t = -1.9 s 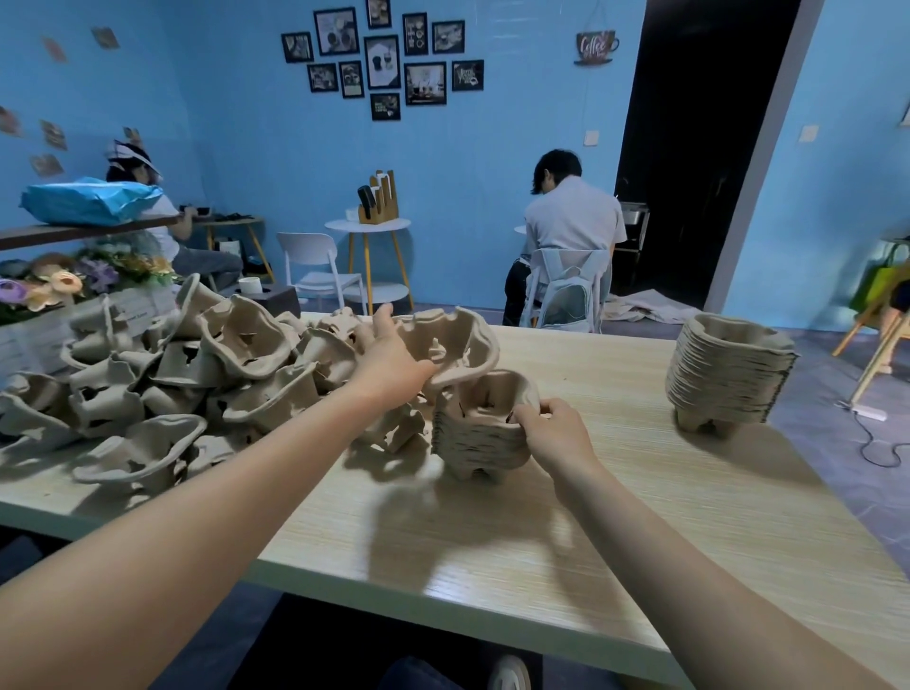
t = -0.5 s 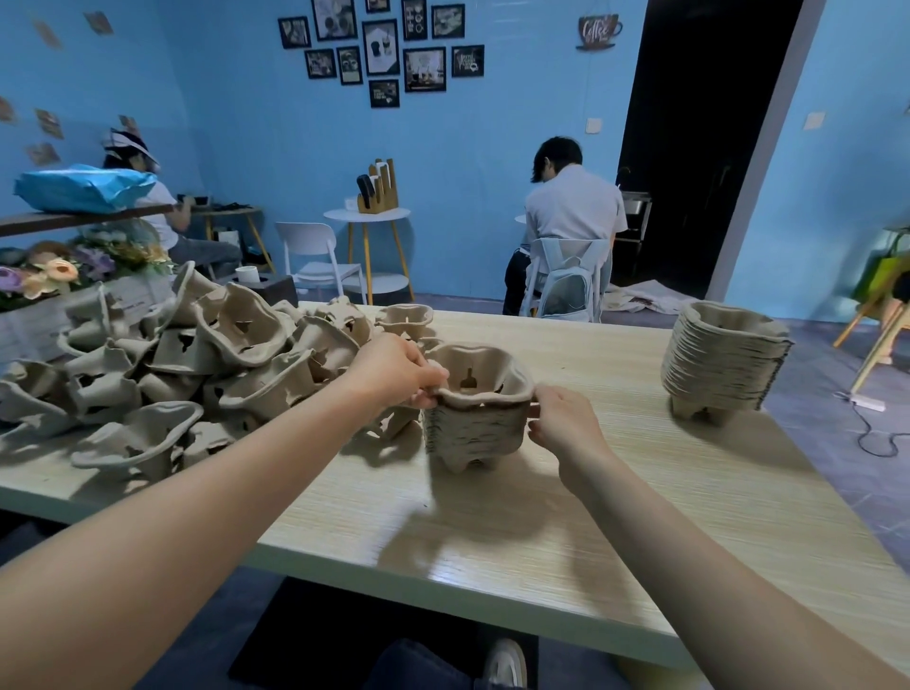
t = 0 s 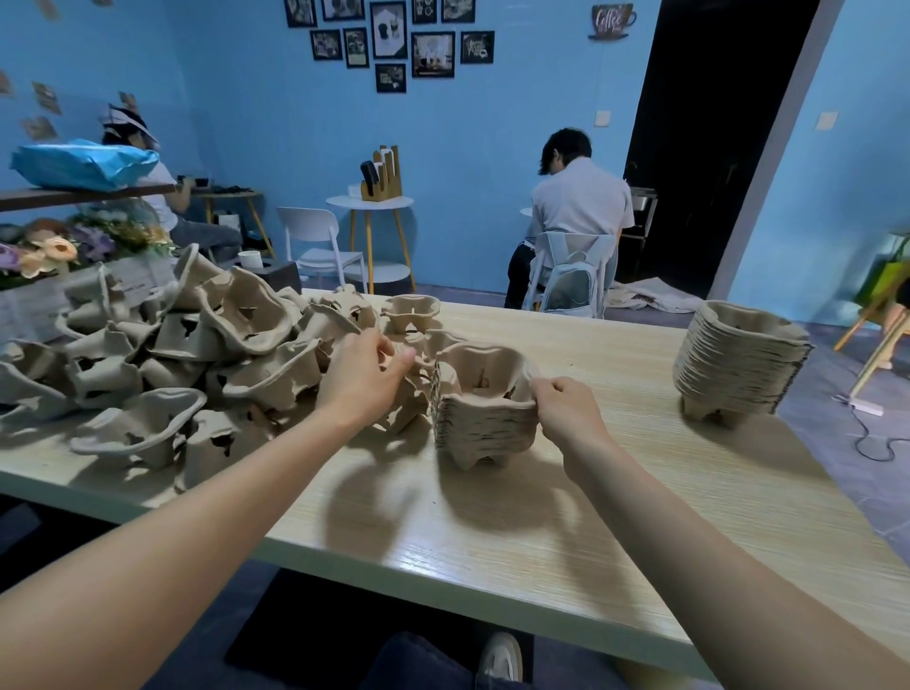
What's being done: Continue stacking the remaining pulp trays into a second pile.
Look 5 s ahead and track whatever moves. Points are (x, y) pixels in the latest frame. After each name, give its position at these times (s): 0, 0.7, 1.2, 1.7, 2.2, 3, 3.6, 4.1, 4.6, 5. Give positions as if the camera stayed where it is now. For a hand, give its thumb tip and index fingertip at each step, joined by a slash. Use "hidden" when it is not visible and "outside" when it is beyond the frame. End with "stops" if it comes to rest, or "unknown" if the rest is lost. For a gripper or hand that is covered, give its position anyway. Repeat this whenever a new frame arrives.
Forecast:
stack of nested pulp trays: (485, 410) (484, 408) (487, 407) (514, 403) (514, 414) (514, 407) (523, 387) (528, 376) stops
brown pulp cup tray: (402, 403) (387, 410) (374, 412) (394, 349) (520, 346) (518, 370) hidden hidden hidden hidden
brown pulp cup tray: (431, 350) (431, 350) (431, 350) (431, 350) (431, 350) (438, 348) (442, 347) (444, 345) (451, 368) (427, 311)
left hand: (410, 344)/(394, 352) (381, 403)/(379, 399) (353, 417)/(325, 403) (347, 354)/(348, 342) (485, 298)/(500, 291) (481, 331)/(489, 331) (420, 352)/(397, 337) (422, 362)/(399, 339) (436, 357)/(415, 357) (385, 286)/(386, 310)
right hand: (535, 384)/(537, 401) (520, 381)/(516, 401) (522, 382)/(519, 399) (559, 382)/(554, 395) (556, 385)/(538, 399) (552, 377)/(540, 398) (568, 370)/(562, 383) (570, 358)/(562, 372) (565, 355)/(555, 373) (558, 361)/(552, 376)

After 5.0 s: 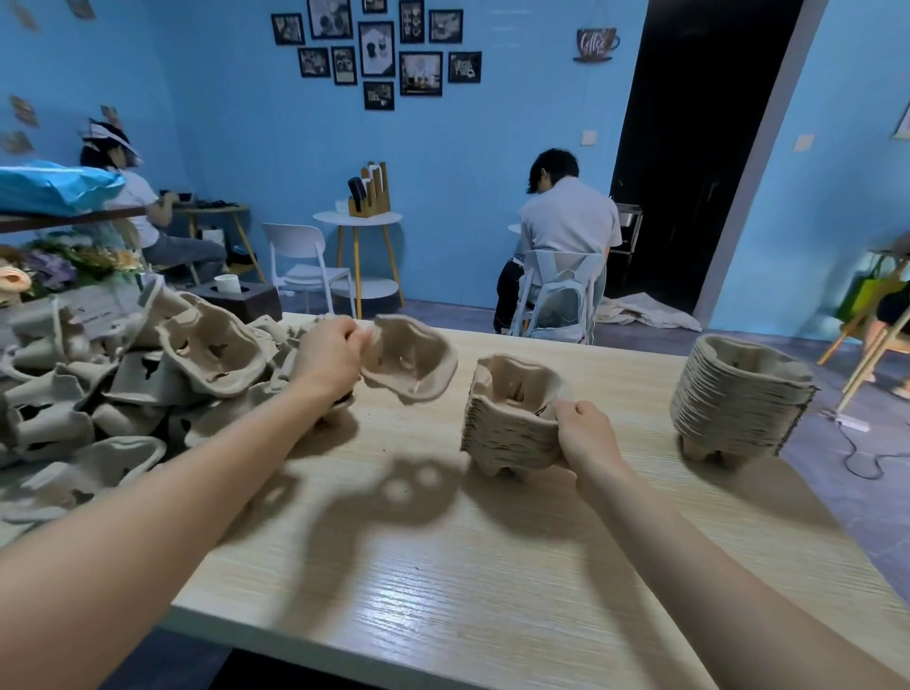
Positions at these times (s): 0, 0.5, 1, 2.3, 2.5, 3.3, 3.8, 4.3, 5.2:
stack of nested pulp trays: (513, 418) (480, 440) (479, 433) (446, 424) (448, 423) (446, 425) (446, 435) (448, 429) (448, 422)
brown pulp cup tray: (408, 359) (486, 371) (482, 397) hidden hidden hidden hidden hidden hidden
brown pulp cup tray: (213, 350) (213, 350) (213, 350) (327, 462) (342, 472) (360, 330) (451, 371) (457, 383) hidden
left hand: (366, 323)/(366, 349) (438, 346)/(440, 364) (448, 378)/(433, 388) (363, 416)/(348, 448) (345, 448)/(355, 417) (313, 317)/(313, 339) (410, 359)/(410, 365) (420, 363)/(419, 360) (340, 371)/(344, 352)
right hand: (551, 402)/(544, 416) (516, 408)/(510, 425) (533, 388)/(517, 398) (486, 406)/(484, 406) (486, 406)/(482, 406) (485, 406)/(481, 411) (496, 404)/(484, 408) (518, 400)/(499, 406) (493, 394)/(486, 395)

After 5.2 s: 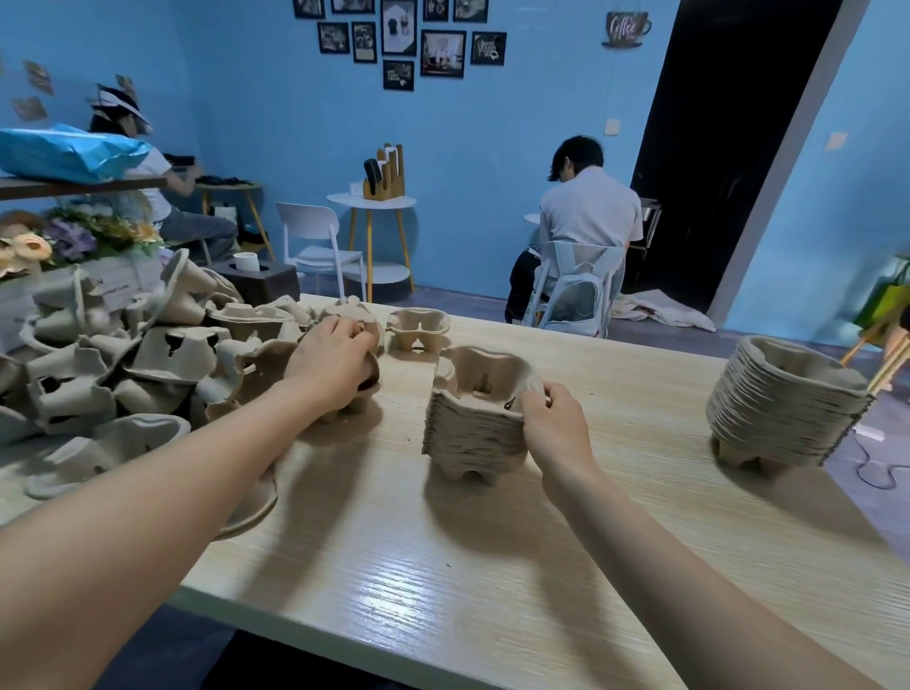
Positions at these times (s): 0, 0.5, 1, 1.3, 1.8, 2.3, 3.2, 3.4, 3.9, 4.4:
brown pulp cup tray: (348, 368) (368, 378) (381, 423) (366, 434) (361, 455) (356, 410) (494, 377) (488, 377) hidden hidden
brown pulp cup tray: (348, 400) (348, 400) (348, 400) (348, 400) (348, 400) hidden hidden hidden (370, 398) (389, 421)
left hand: (367, 357)/(370, 337) (376, 349)/(382, 346) (379, 439)/(385, 436) (382, 478)/(380, 467) (336, 459)/(316, 404) (333, 380)/(317, 379) (448, 352)/(441, 348) (432, 349)/(428, 355) (370, 414)/(365, 397) (404, 431)/(387, 438)
right hand: (529, 389)/(519, 389) (529, 389)/(521, 392) (533, 391)/(526, 397) (532, 389)/(525, 398) (532, 389)/(524, 400) (530, 392)/(523, 398) (546, 377)/(530, 378) (527, 386)/(520, 377) (521, 391)/(517, 394) (518, 395)/(514, 399)

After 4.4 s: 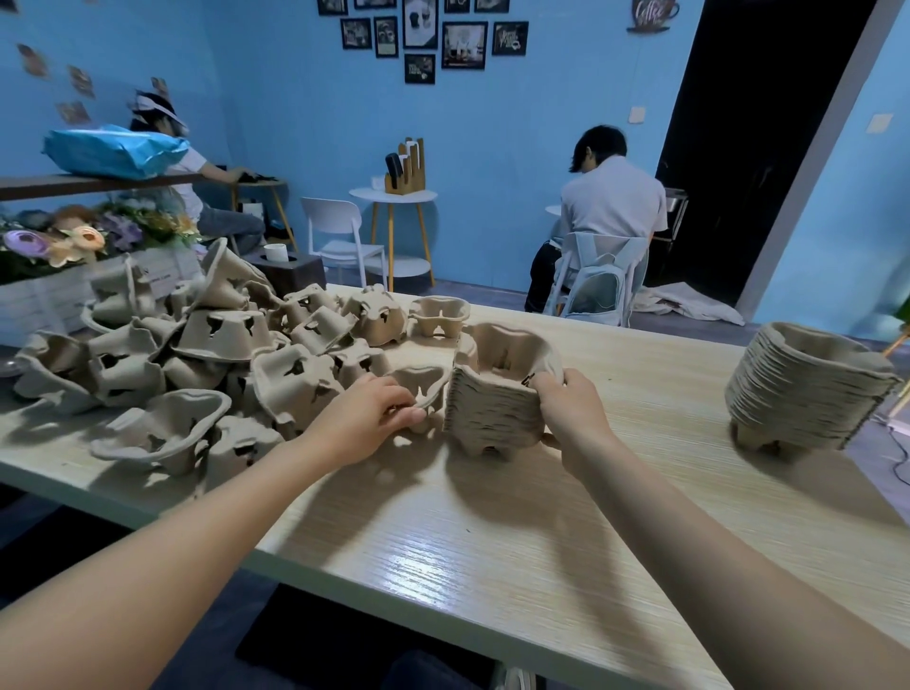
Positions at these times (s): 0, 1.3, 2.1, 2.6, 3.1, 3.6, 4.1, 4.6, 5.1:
brown pulp cup tray: (414, 394) (515, 329) (514, 349) hidden hidden hidden hidden hidden hidden
brown pulp cup tray: (360, 364) (360, 364) (360, 364) (377, 372) (390, 392) (406, 399) (423, 386) (418, 401) (386, 421)
left hand: (427, 408)/(410, 416) (467, 297)/(464, 281) (461, 324)/(472, 337) (383, 364)/(360, 344) (392, 377)/(369, 345) (412, 382)/(384, 370) (419, 398)/(416, 354) (446, 353)/(394, 359) (374, 361)/(360, 381)
right hand: (536, 375)/(532, 380) (544, 363)/(537, 391) (514, 358)/(546, 336) (518, 356)/(553, 333) (520, 357)/(552, 334) (530, 359)/(541, 353) (536, 359)/(540, 359) stops

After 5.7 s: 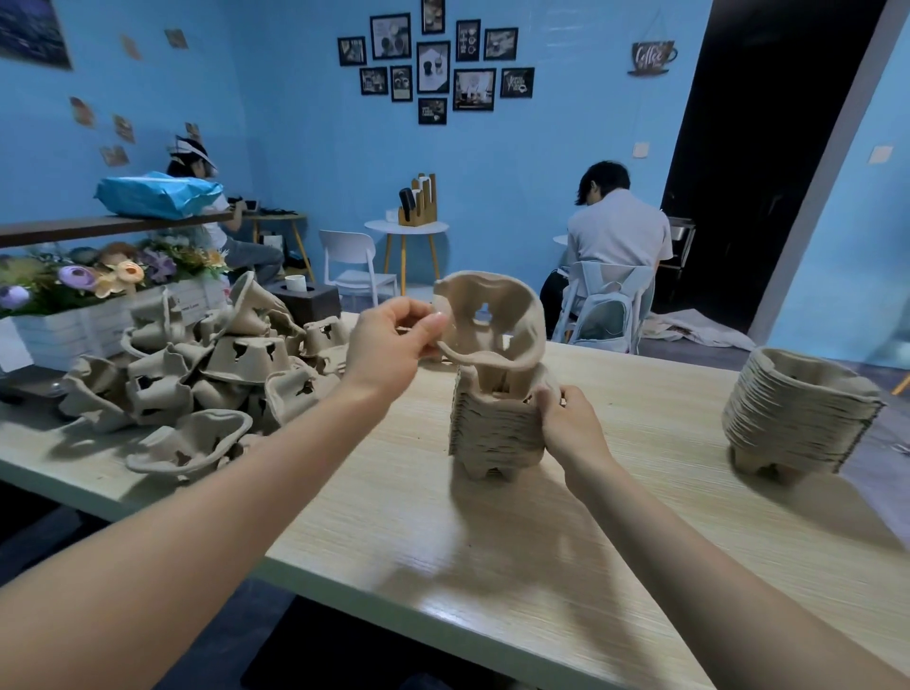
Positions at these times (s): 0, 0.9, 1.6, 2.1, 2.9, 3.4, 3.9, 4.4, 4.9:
brown pulp cup tray: (489, 323) (505, 374) hidden hidden hidden hidden hidden hidden hidden
brown pulp cup tray: (297, 394) (297, 394) (311, 415) (379, 413) (389, 392) (501, 344) (509, 369) hidden hidden
brown pulp cup tray: (275, 460) (275, 460) (275, 460) (275, 460) (275, 460) (275, 460) (275, 460) (275, 460) (295, 490)
left hand: (438, 317)/(441, 320) (454, 362)/(445, 357) (326, 393)/(268, 378) (383, 435)/(394, 387) (355, 401)/(344, 388) (457, 330)/(450, 306) (468, 360)/(463, 371) (366, 410)/(354, 383) (334, 458)/(308, 422)
right hand: (544, 382)/(538, 392) (533, 380)/(554, 360) (539, 385)/(545, 374) (537, 388)/(535, 385) (551, 379)/(537, 385) (549, 381)/(529, 389) (559, 371)/(548, 372) (531, 383)/(529, 388) (529, 386)/(529, 393)

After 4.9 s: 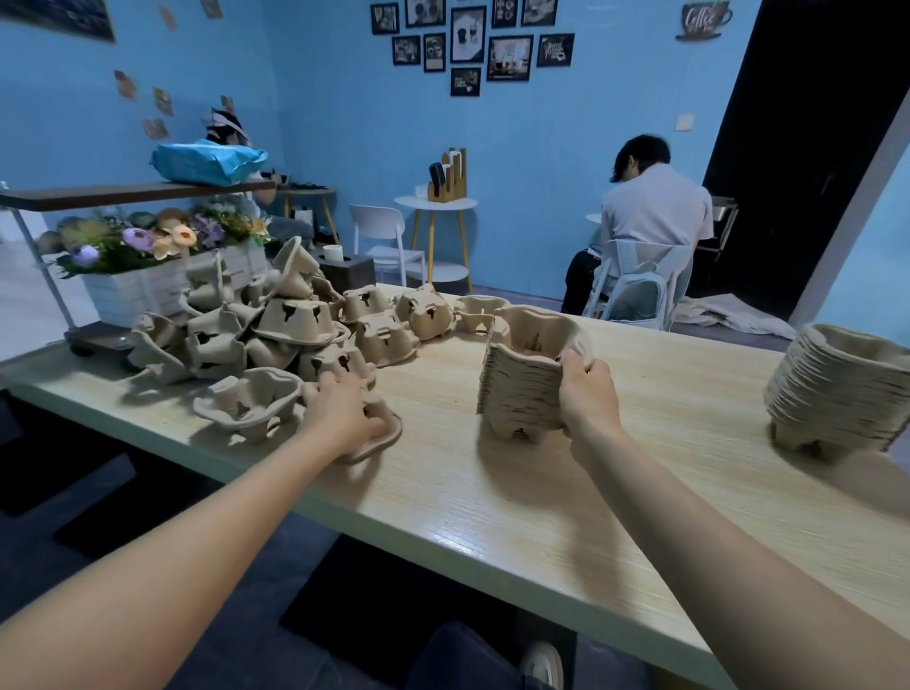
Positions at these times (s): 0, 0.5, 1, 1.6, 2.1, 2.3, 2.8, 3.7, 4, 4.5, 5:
stack of nested pulp trays: (530, 374) (530, 374) (531, 375) (531, 372) (529, 374) (528, 373) (529, 374) (531, 380) (532, 377) (532, 377) (559, 365)
brown pulp cup tray: (361, 427) (405, 419) (440, 391) (460, 370) (428, 402) (427, 405) (420, 405) (582, 305) (572, 319) hidden hidden
left hand: (378, 415)/(353, 380) (416, 425)/(375, 378) (425, 379)/(429, 391) (473, 391)/(454, 360) (422, 379)/(409, 388) (431, 384)/(417, 379) (404, 409)/(361, 388) (520, 276)/(536, 273) (514, 295)/(529, 298) (482, 333)/(481, 319) (518, 413)/(516, 361)
right hand: (570, 352)/(568, 360) (571, 353)/(568, 362) (571, 353)/(567, 363) (572, 354)/(569, 363) (573, 356)/(567, 370) (572, 357)/(566, 370) (572, 355)/(566, 368) (590, 367)/(572, 374) (589, 363)/(572, 373) (584, 366)/(571, 371) (573, 410)/(579, 382)

